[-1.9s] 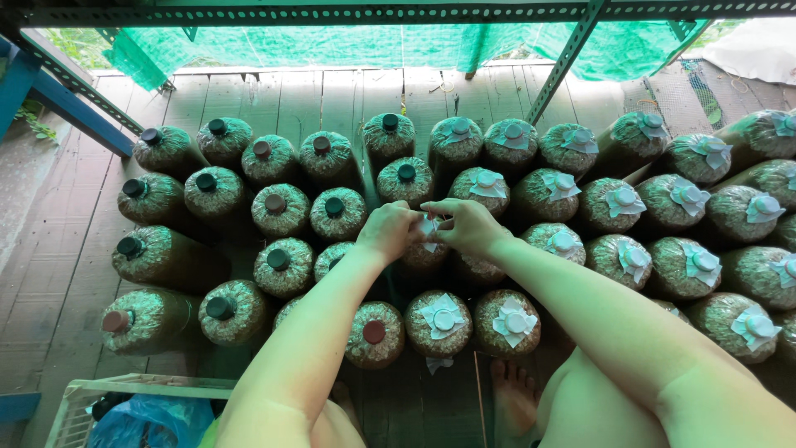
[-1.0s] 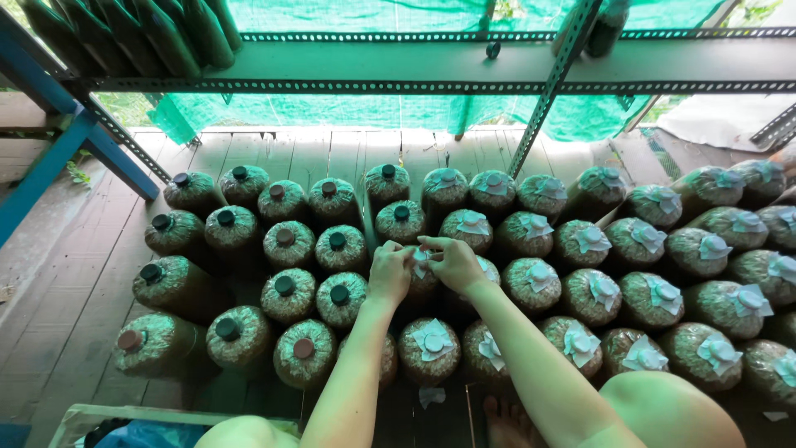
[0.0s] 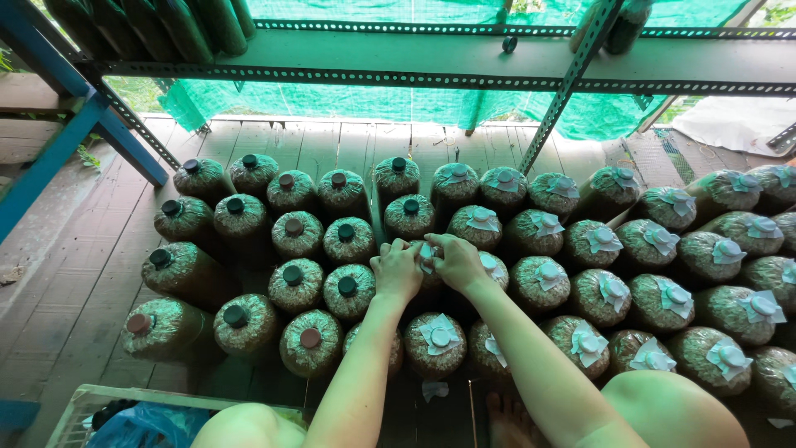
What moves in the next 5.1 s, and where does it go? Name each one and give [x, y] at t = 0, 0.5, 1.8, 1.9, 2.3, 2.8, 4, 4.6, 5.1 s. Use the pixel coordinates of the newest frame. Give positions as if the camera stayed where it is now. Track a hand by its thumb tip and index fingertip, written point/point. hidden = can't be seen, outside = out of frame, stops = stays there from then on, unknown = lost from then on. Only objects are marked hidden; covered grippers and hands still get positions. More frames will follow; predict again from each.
left hand: [420, 258]/[424, 249] [419, 259]/[421, 249] [424, 260]/[429, 247] [419, 260]/[427, 247] [419, 258]/[432, 245] [428, 264]/[431, 247] [417, 257]/[418, 254] [417, 247]/[420, 239] [403, 249]/[403, 240]

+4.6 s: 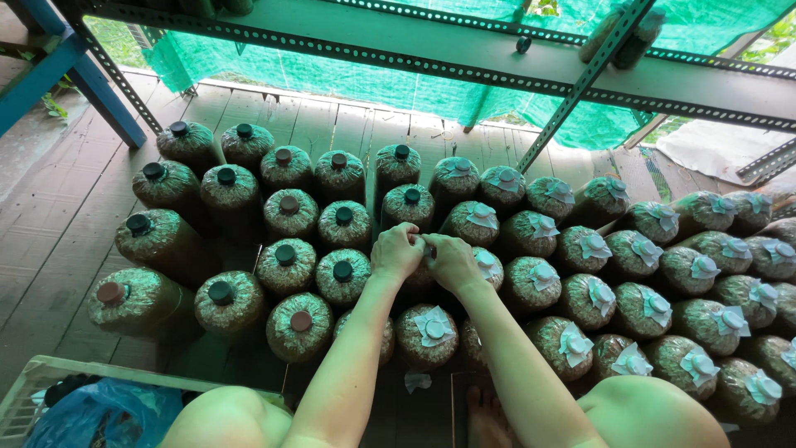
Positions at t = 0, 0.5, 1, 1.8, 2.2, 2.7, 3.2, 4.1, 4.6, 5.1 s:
small white paper square: [427, 249] [421, 251] [426, 253] [433, 254] [431, 250] [431, 246] [435, 237] [430, 213] [441, 215] [432, 240]
left hand: [416, 237]/[418, 230] [401, 238]/[401, 229] [417, 247]/[423, 242] [426, 249]/[434, 241] [424, 248]/[434, 240] [427, 244]/[432, 229] [426, 218]/[426, 215] [420, 195]/[430, 206] [439, 212]/[442, 199] [424, 232]/[425, 226]
right hand: [423, 255]/[419, 244] [422, 262]/[420, 237] [419, 261]/[424, 249] [426, 304]/[447, 304] [439, 299]/[466, 297] [436, 272]/[442, 252] [435, 253]/[439, 246] [451, 232]/[462, 216] [446, 215]/[446, 217] [444, 239]/[441, 239]

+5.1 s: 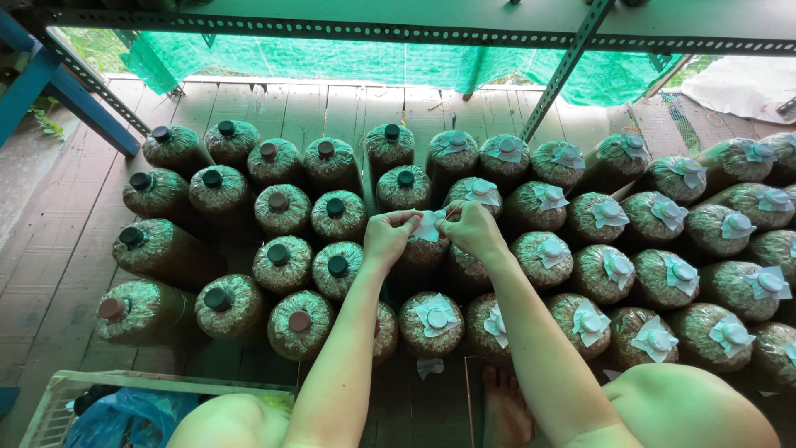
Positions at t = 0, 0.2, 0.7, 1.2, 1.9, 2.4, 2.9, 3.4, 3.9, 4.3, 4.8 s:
small white paper square: [428, 225] [425, 226] [424, 228] [415, 237] [417, 250] [415, 254] [420, 250] [417, 250] stops
left hand: [419, 217]/[420, 211] [415, 226]/[422, 208] [425, 227]/[423, 215] [410, 235]/[410, 224] [414, 253]/[418, 234] [414, 257]/[417, 242] [421, 256]/[421, 247] [410, 257]/[415, 238] [413, 255]/[420, 240] [412, 261]/[417, 246] [407, 263]/[412, 240]
right hand: [441, 223]/[438, 223] [435, 224]/[437, 213] [426, 229]/[424, 217] [413, 242]/[419, 237] [418, 263]/[419, 245] [415, 269]/[418, 252] [422, 259]/[421, 247] [422, 262]/[424, 252] [420, 263]/[421, 246] [421, 264]/[422, 254] [423, 263]/[427, 257]

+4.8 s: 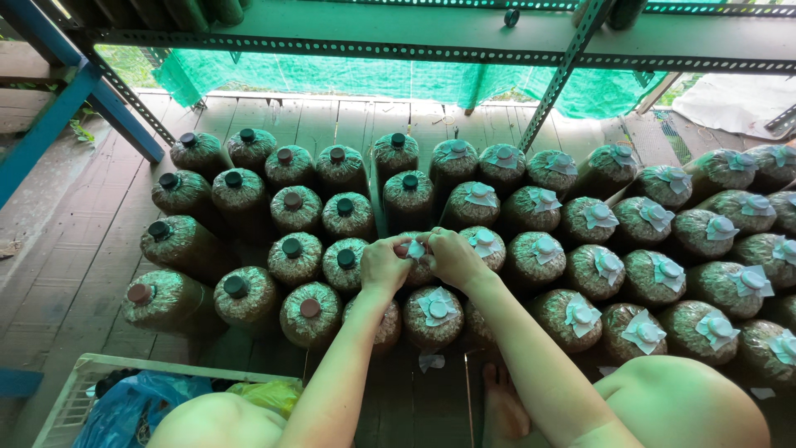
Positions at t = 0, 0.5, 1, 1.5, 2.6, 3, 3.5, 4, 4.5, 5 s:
small white paper square: [414, 250] [418, 250] [417, 244] [418, 244] [423, 246] [414, 240] [423, 244] stops
left hand: [409, 258]/[413, 238] [410, 253]/[417, 241] [412, 250]/[412, 239] [422, 249]/[421, 234] [435, 243]/[434, 243] [404, 241]/[404, 243] [417, 241]/[425, 234] stops
right hand: [423, 258]/[427, 253] [420, 264]/[426, 257] [420, 257]/[419, 238] [426, 247]/[419, 238] [424, 241]/[423, 242] [423, 254]/[418, 235] [423, 251]/[418, 233] [449, 242]/[450, 245] [440, 266]/[427, 253] [456, 220]/[446, 221]

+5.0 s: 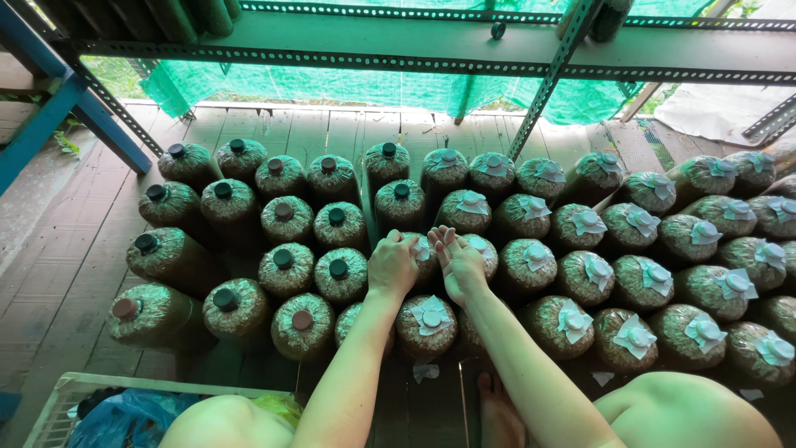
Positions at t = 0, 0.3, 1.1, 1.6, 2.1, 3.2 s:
left hand: [416, 251]/[418, 239] [420, 247]/[420, 238] [410, 242]/[407, 245] [401, 249]/[399, 251] [422, 247]/[423, 239] [425, 250]/[422, 238]
right hand: [450, 227]/[440, 228] [422, 237]/[429, 234] [411, 256]/[421, 231] [412, 261]/[420, 234] [420, 265]/[420, 235] [424, 289]/[451, 292]

